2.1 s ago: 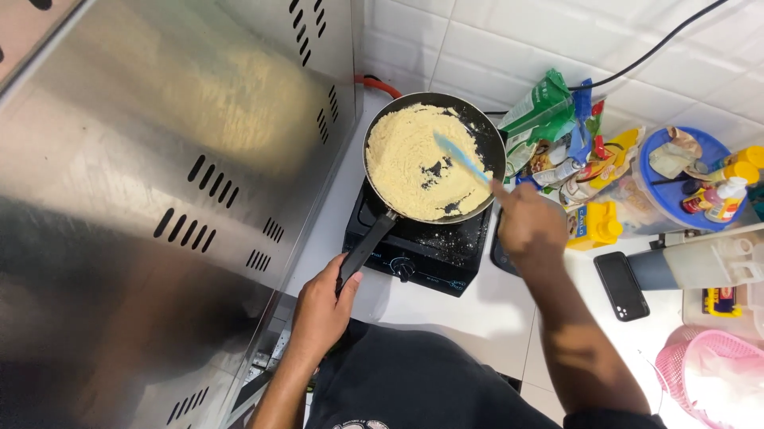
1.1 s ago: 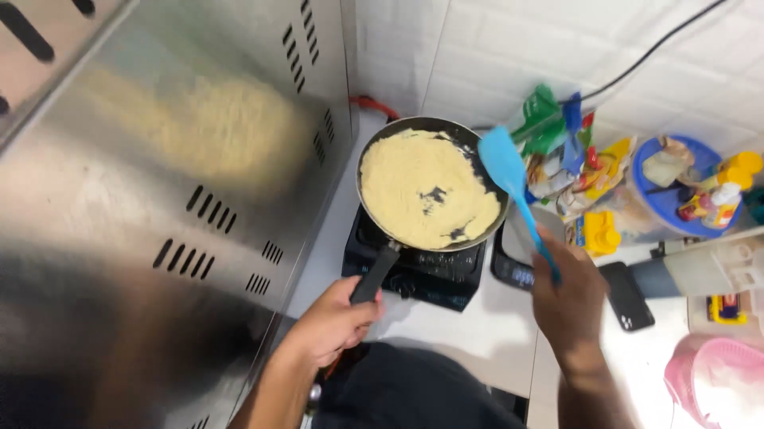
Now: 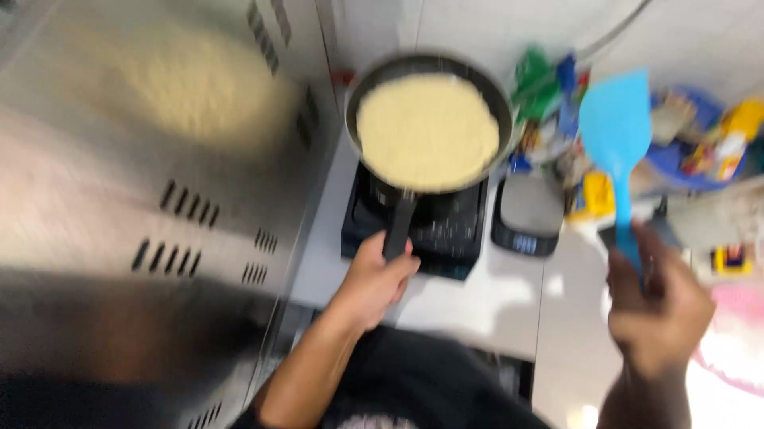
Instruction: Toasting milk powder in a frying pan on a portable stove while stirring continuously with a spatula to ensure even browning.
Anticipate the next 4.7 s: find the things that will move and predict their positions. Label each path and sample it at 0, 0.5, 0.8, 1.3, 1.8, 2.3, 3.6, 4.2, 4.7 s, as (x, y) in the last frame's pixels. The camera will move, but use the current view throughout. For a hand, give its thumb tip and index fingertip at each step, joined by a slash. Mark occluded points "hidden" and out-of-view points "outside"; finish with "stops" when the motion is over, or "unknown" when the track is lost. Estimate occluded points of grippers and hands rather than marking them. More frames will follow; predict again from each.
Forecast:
black frying pan: (429, 124) (427, 152) (423, 143) (422, 154) stops
blue silicone spatula: (621, 175) (613, 195) (610, 191) (576, 191) (465, 207) (450, 168) (465, 196) (437, 155) (454, 148)
left hand: (412, 273)/(403, 266) (407, 291)/(401, 283) (408, 283)/(400, 278) (397, 283)/(393, 276) (384, 274)/(372, 253) (376, 270)/(369, 247) (376, 271)/(362, 245) stops
right hand: (619, 257)/(642, 225) (615, 263)/(638, 234) (611, 263)/(631, 232) (592, 251)/(601, 220) (543, 223)/(506, 207) (506, 184)/(484, 175) (534, 190)/(505, 188) (483, 176)/(466, 170) (491, 179)/(477, 169)

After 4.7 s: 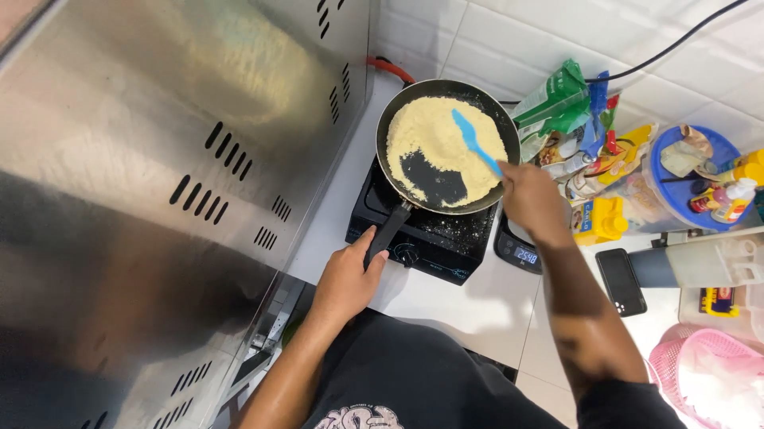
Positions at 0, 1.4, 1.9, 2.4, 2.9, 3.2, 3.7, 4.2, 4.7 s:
blue silicone spatula: (477, 148) (505, 127) (520, 129) (493, 140) (474, 178) (516, 170) (501, 156) (467, 133) (456, 173)
left hand: (382, 252)/(373, 230) (296, 356)/(296, 348) unknown
right hand: (509, 184)/(497, 173) (535, 160)/(520, 140) (552, 170)/(541, 154) (537, 181)/(520, 166) (514, 202)/(506, 188) (549, 211)/(534, 192) (534, 182)/(529, 181) (493, 141)/(479, 132) (510, 193)/(485, 178)

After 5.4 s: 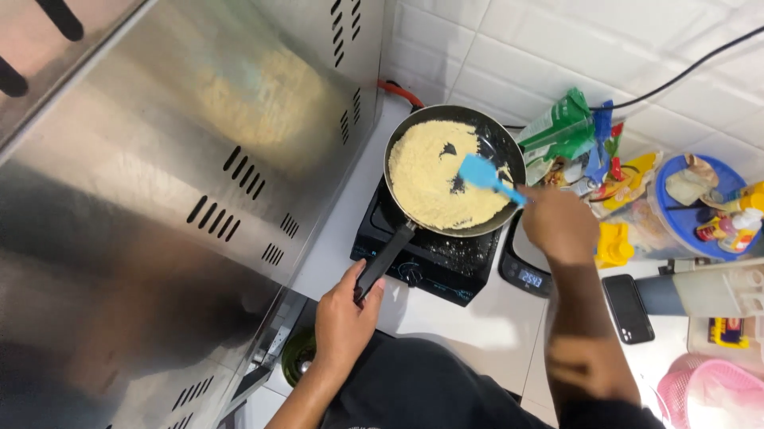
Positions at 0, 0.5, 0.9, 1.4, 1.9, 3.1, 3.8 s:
blue silicone spatula: (498, 185) (485, 174) (478, 202) (518, 157) (502, 167) (522, 175) (506, 188)
left hand: (381, 283)/(364, 260) (375, 287)/(358, 265) (371, 291)/(349, 263) (373, 274)/(356, 250) (384, 274)/(370, 251) (386, 272)/(371, 286) (387, 269)/(371, 270)
right hand: (529, 197)/(509, 188) (519, 191)/(501, 182) (532, 227)/(513, 210) (555, 190)/(536, 167) (545, 192)/(532, 185) (572, 191)/(546, 181) (561, 220)/(537, 198)

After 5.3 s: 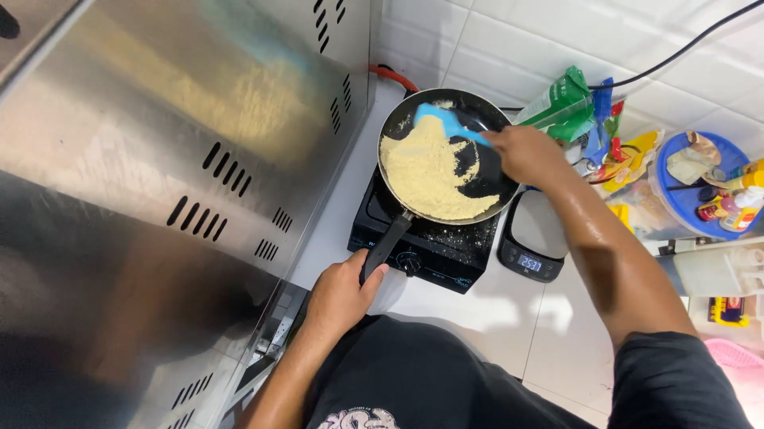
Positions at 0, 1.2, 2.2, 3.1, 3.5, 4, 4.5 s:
black frying pan: (449, 157) (450, 154) (449, 154) (453, 154) (453, 159) (471, 129) (464, 150)
blue silicone spatula: (461, 130) (474, 153) (479, 154) (480, 166) (525, 169) (627, 190) (641, 206)
left hand: (382, 268)/(370, 258) (384, 267)/(368, 258) (383, 267)/(368, 258) (384, 266)/(373, 263) (398, 280)/(392, 281) (412, 268)/(408, 264) (412, 275)/(409, 271)
right hand: (503, 147)/(478, 139) (524, 180)/(499, 167) (504, 181)/(491, 175) (513, 222)/(501, 200) (546, 229)/(546, 201) (629, 267)/(644, 239) (642, 278)/(658, 250)

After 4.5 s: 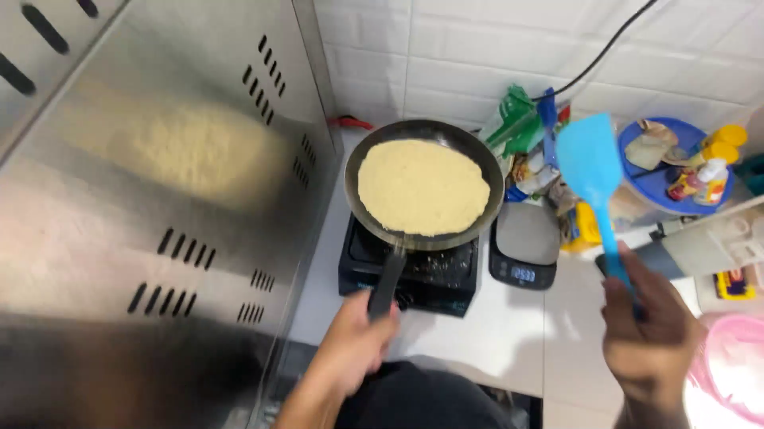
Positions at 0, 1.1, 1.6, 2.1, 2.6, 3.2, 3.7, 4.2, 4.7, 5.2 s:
blue silicone spatula: (599, 206) (468, 167) (466, 147) (444, 192) (453, 218) (499, 209) (430, 230) (445, 194) stops
left hand: (399, 314)/(395, 310) (378, 320)/(377, 314) (370, 312)/(377, 311) (370, 309)/(368, 302) (368, 297)/(360, 286) (364, 297)/(366, 290) (364, 301)/(356, 286) (366, 302)/(355, 286) (361, 322)/(343, 298) (356, 336)/(340, 310)
right hand: (618, 276)/(627, 246) (508, 192)/(487, 172) (510, 174)/(489, 163) (509, 198)/(484, 192) (486, 234)/(469, 225) (589, 189)/(535, 199) (465, 238)/(450, 234) (478, 215)/(467, 205) (468, 213)/(461, 219) (484, 212)/(460, 209)

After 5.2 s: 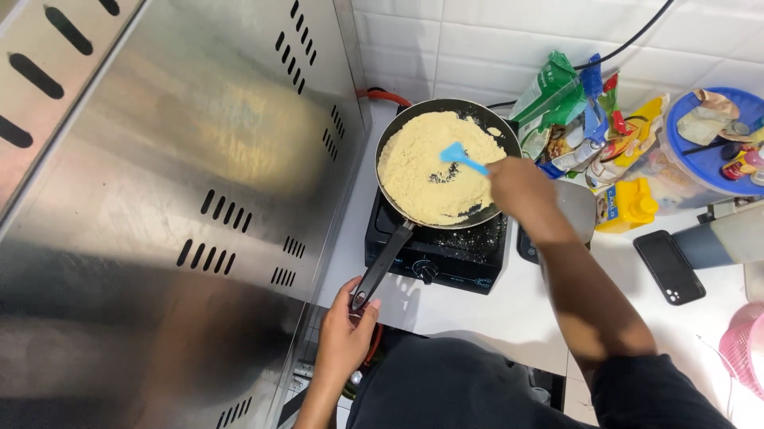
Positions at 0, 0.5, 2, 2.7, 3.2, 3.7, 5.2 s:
blue silicone spatula: (468, 162) (490, 148) (436, 183) (483, 162) (497, 130) (475, 200) (515, 165)
left hand: (376, 301)/(362, 277) (379, 303)/(359, 274) (380, 289)/(369, 264) (376, 292)/(365, 265) (384, 296)/(363, 261) (385, 290)/(365, 258) (384, 273)/(386, 260)
right hand: (510, 184)/(486, 182) (547, 161)/(521, 160) (482, 190)/(463, 187) (515, 174)/(503, 171) (542, 145)/(520, 135) (526, 223)/(510, 209) (550, 208)/(539, 197)

